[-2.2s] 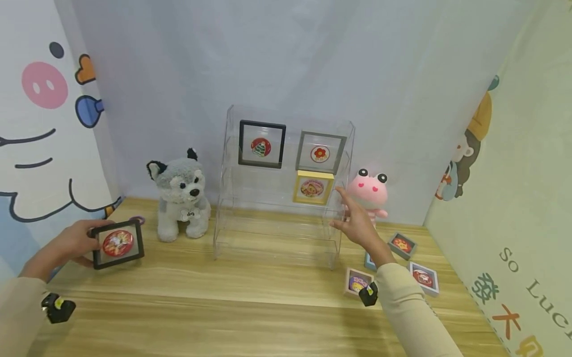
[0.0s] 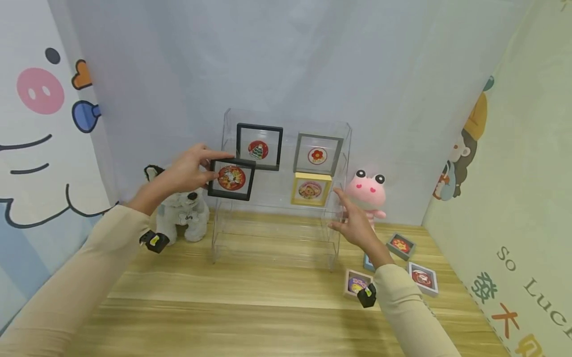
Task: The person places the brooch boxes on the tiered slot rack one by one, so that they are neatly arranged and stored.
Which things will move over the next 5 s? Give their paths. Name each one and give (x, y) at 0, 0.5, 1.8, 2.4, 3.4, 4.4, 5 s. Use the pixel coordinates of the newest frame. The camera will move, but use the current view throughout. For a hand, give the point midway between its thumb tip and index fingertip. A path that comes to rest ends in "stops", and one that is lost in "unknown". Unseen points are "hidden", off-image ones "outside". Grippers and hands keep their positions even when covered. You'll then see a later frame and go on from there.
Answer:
black brooch box with red-orange badge: (231, 178) (252, 169) (257, 183) stops
left hand: (226, 167) (245, 158) (251, 171) (250, 173) (240, 160) (228, 193) (231, 194)

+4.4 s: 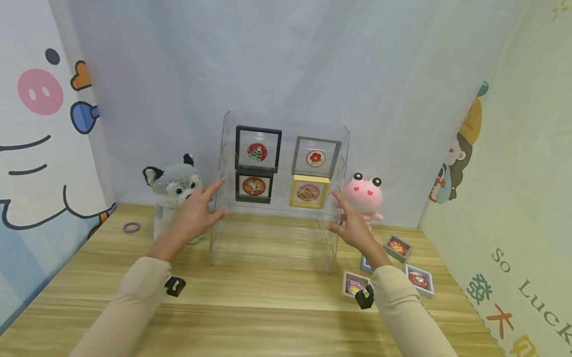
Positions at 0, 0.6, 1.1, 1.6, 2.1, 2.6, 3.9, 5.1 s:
cream brooch box with purple badge: (357, 286) (357, 286) (357, 286) (357, 286) (357, 286) (357, 286) (358, 286) (359, 268)
right hand: (324, 207) (324, 206) (327, 206) (344, 222) (349, 261) (348, 279) (349, 279) (354, 257)

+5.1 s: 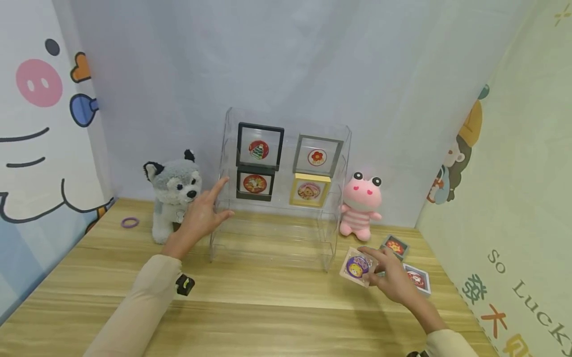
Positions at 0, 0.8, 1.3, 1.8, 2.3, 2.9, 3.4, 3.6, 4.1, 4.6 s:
cream brooch box with purple badge: (358, 267) (333, 226) (314, 214) (304, 213) (298, 220) stops
right hand: (353, 256) (330, 220) (313, 209) (301, 209) (297, 212) (301, 213) (312, 212) (324, 210) (359, 219) (386, 242)

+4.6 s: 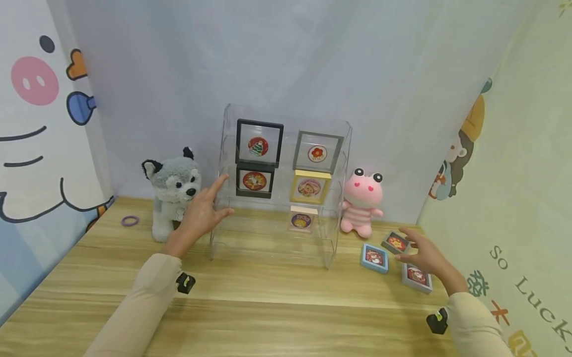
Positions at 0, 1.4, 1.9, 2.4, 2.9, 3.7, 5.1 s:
lavender brooch box with red badge: (416, 277) (417, 276) (418, 274) (418, 272) (416, 265) (389, 233) (262, 204)
right hand: (387, 239) (402, 265) (404, 265) (409, 264) (408, 257) (383, 225) (262, 200)

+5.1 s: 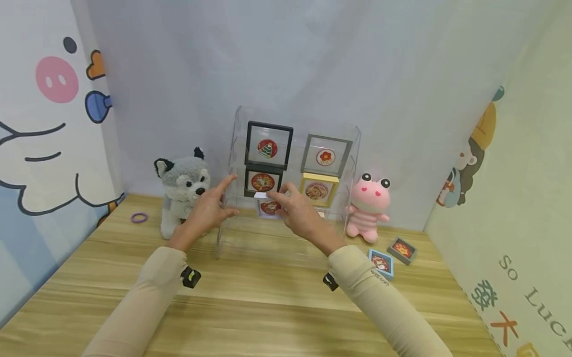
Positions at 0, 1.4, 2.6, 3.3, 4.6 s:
lavender brooch box with red badge: (270, 205) (257, 215) stops
right hand: (269, 201) (261, 208) (369, 204) (372, 253) (370, 254)

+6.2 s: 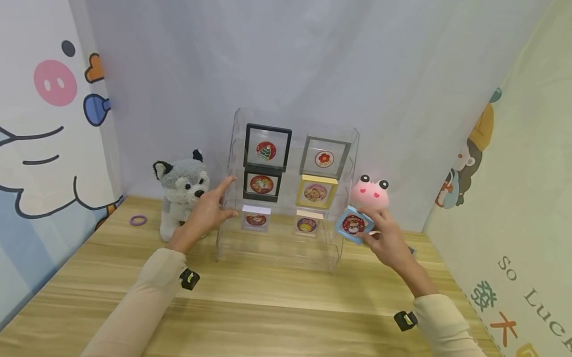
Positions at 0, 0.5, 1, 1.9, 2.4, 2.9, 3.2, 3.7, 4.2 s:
light blue brooch box: (354, 225) (304, 232) (271, 240) (252, 249) stops
right hand: (350, 220) (303, 227) (271, 235) (255, 242) (256, 241) (273, 230) (305, 215) (362, 212) (387, 231)

